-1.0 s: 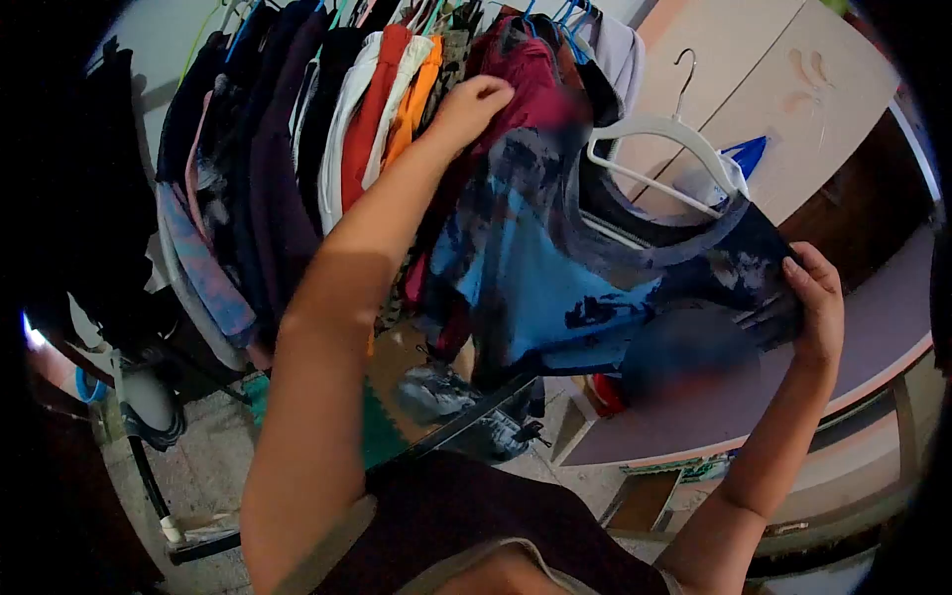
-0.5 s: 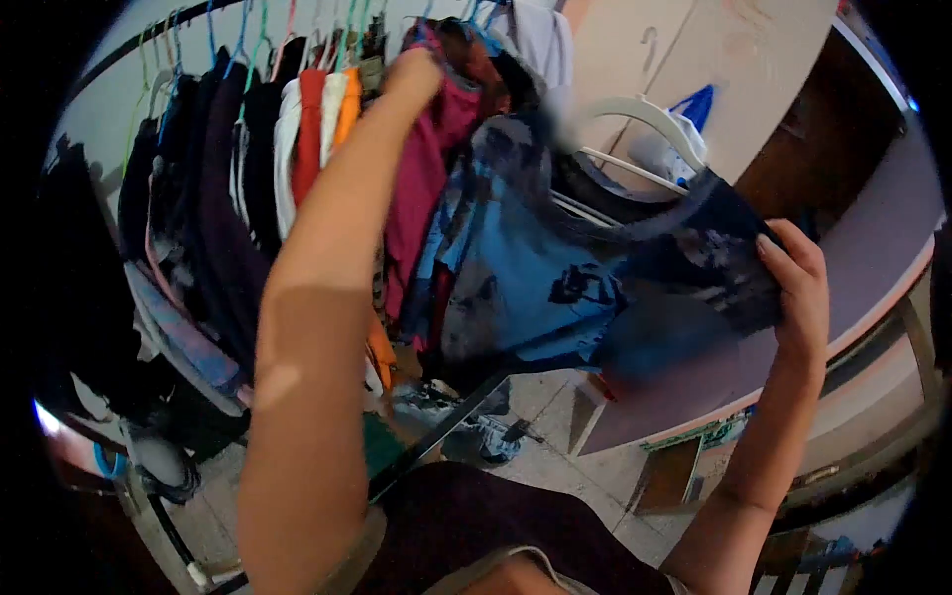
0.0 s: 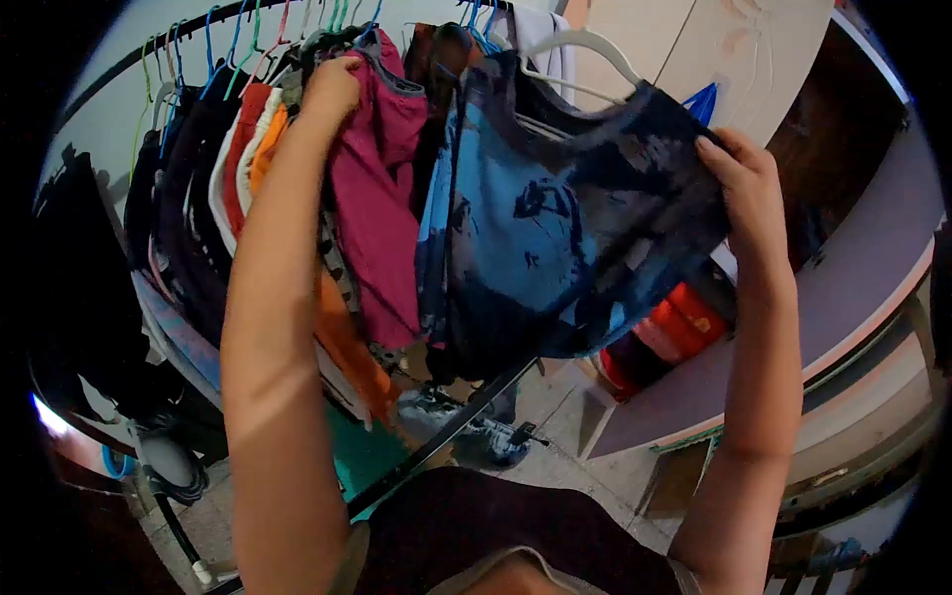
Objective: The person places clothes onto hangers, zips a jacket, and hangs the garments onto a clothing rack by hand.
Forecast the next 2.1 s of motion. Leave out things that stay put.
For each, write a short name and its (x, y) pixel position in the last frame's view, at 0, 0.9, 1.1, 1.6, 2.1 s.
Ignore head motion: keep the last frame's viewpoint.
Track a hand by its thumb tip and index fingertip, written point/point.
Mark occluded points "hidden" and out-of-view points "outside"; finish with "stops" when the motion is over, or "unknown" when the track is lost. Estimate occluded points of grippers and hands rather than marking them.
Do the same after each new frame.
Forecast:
blue patterned shirt on white hanger: (565, 216) (520, 244) (519, 241) (491, 180) (447, 187)
magenta top with gray collar: (375, 193) (386, 228) (388, 217) stops
left hand: (348, 78)/(358, 61) (454, 27)/(466, 18) (445, 2)/outside (403, 161)/(385, 128) (368, 249)/(368, 219)
right hand: (702, 142)/(692, 148) (639, 167)/(642, 164) (634, 164)/(636, 159) (560, 60)/(567, 59) (476, 58)/(488, 58)

